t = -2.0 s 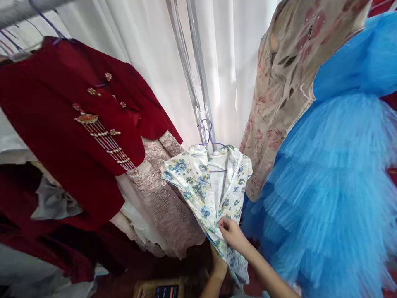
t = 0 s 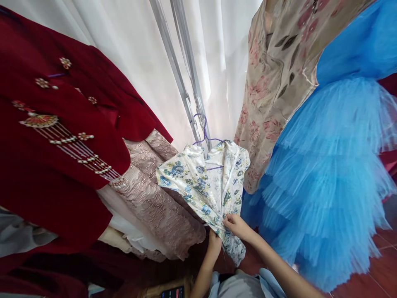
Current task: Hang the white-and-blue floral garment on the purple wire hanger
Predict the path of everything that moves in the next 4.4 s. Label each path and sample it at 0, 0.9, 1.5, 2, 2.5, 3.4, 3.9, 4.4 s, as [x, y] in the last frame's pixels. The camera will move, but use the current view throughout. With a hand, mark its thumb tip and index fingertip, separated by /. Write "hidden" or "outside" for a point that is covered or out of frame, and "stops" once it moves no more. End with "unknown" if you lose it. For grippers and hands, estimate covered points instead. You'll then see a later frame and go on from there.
white-and-blue floral garment: [210, 190] [215, 188] [215, 187] [213, 184] [210, 183] [206, 177] [214, 183] [224, 183]
left hand: [223, 231]/[221, 224] [230, 228]/[227, 222] [207, 154]/[210, 150] [203, 150]/[205, 152] [139, 150]/[144, 156] [168, 167]/[167, 167] unknown
right hand: [222, 222]/[227, 228] [205, 143]/[206, 150] [211, 150]/[214, 156] [207, 155]/[211, 161] [215, 199]/[218, 206] [209, 204]/[214, 213] [208, 209]/[213, 217] [219, 207]/[222, 214]

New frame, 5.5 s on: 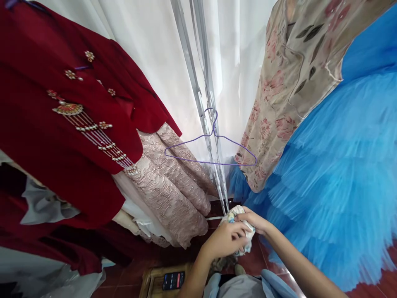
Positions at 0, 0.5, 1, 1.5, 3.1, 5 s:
white-and-blue floral garment: [236, 232] [261, 249] [250, 216] [221, 194] [214, 184] hidden
left hand: [244, 235]/[249, 229] [235, 230]/[236, 237] [217, 223]/[209, 223] [192, 205]/[191, 206] [168, 175]/[171, 177] unknown
right hand: [234, 219]/[234, 217] [265, 245]/[270, 241] [273, 169]/[273, 173] [249, 151]/[247, 152] [245, 158]/[243, 158] [235, 203]/[232, 200]

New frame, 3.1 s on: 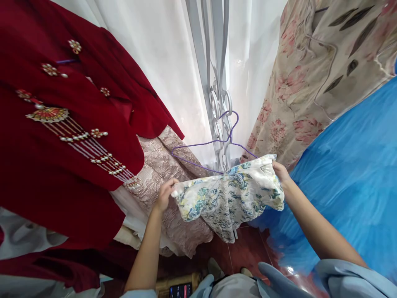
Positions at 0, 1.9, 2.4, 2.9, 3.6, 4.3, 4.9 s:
white-and-blue floral garment: [230, 197] hidden hidden [223, 190] [224, 192] [226, 191] [233, 187]
right hand: [263, 165]/[259, 165] [263, 224]/[257, 218] [279, 259]/[273, 259] [242, 226]/[240, 217] [230, 218]/[233, 228] [218, 145]/[218, 154] [225, 159]/[228, 164]

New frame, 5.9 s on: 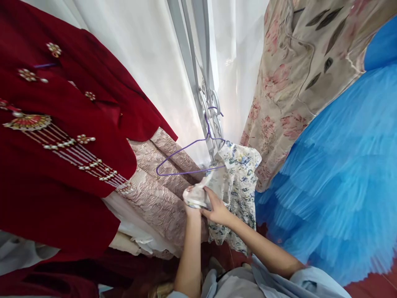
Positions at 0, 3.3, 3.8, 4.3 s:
white-and-blue floral garment: [231, 190] hidden hidden [219, 188]
purple wire hanger: [205, 151] hidden hidden [235, 152]
right hand: [204, 212]/[202, 192] [261, 246]/[253, 247] [265, 249]/[258, 251] [232, 223]/[231, 219]

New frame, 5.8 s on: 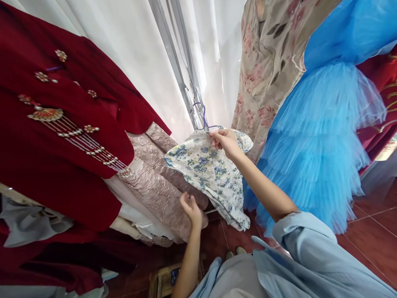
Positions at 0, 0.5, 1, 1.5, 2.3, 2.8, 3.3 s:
white-and-blue floral garment: [212, 172] [215, 169] [216, 167] [210, 167] [209, 174] [231, 206] [245, 188]
left hand: [193, 194]/[188, 191] [206, 132]/[208, 137] [206, 134]/[205, 139] [165, 139]/[165, 142] unknown
right hand: [207, 130]/[209, 138] [206, 139]/[211, 145] [207, 138]/[210, 145] [211, 187]/[214, 191] [214, 204]/[217, 207] [222, 194]/[222, 190] [248, 151]/[245, 153]

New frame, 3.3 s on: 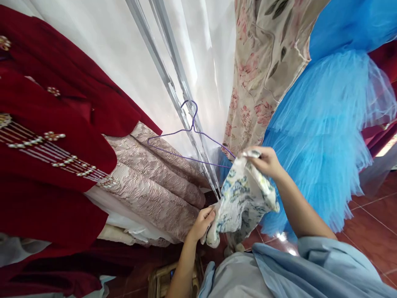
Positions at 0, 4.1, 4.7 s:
white-and-blue floral garment: [241, 199] [205, 179] [205, 181]
right hand: [243, 157]/[240, 158] [217, 205]/[217, 207] [208, 176]/[210, 185]

